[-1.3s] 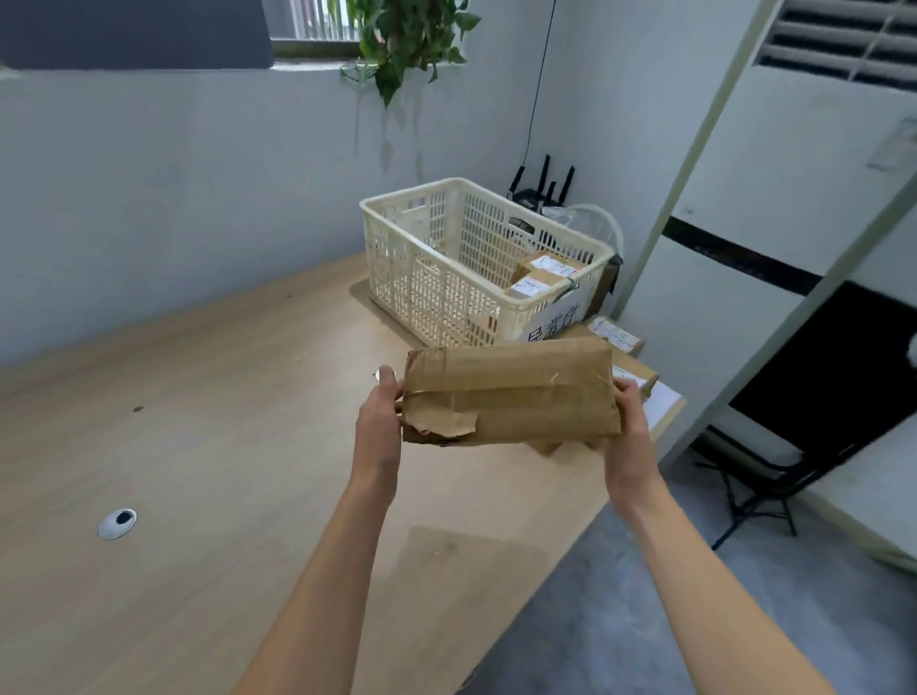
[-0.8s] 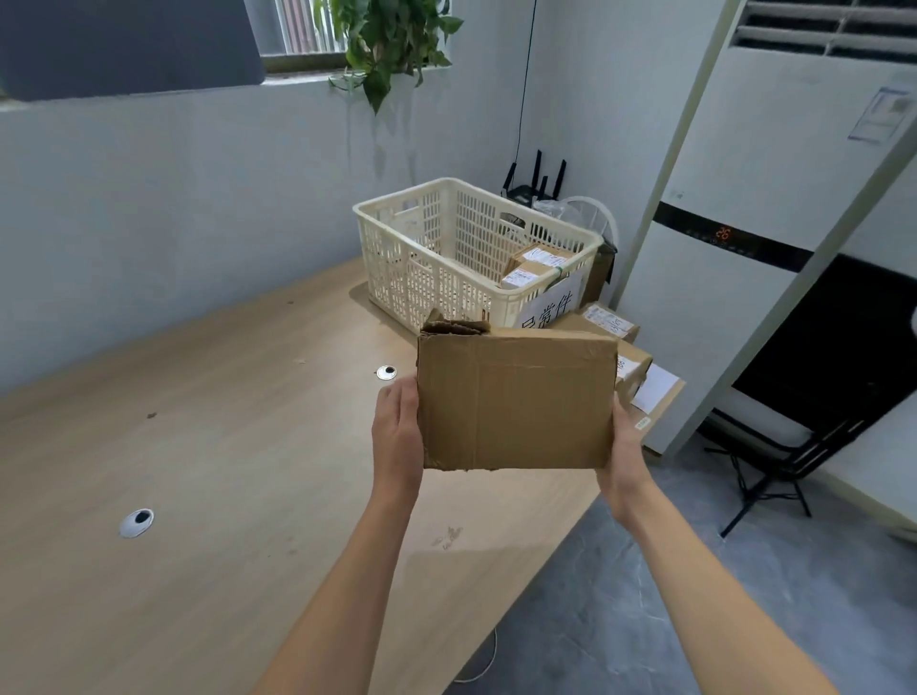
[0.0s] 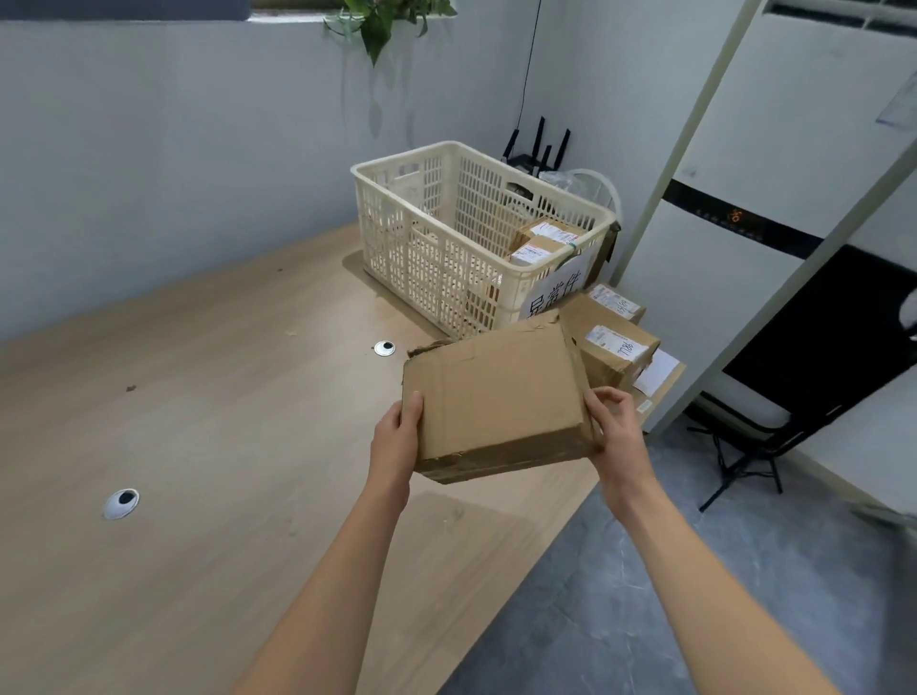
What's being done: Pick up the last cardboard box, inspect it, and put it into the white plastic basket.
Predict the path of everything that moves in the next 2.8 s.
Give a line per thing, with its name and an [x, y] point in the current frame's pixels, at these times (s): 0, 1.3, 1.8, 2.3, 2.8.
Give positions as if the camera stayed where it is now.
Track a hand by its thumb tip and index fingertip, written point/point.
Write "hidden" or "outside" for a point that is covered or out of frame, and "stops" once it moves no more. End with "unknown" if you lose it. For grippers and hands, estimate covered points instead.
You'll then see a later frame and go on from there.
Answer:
brown cardboard box with torn corner: [500, 400] [689, 318] [600, 161] [492, 171] [473, 223]
left hand: [419, 391]/[429, 402] [627, 296]/[641, 306] [573, 163]/[552, 178] [472, 173]/[445, 184] [455, 219]/[434, 234]
right hand: [586, 388]/[586, 392] [722, 296]/[742, 294] [626, 146]/[647, 133] [515, 160]/[519, 142] [492, 222]/[495, 203]

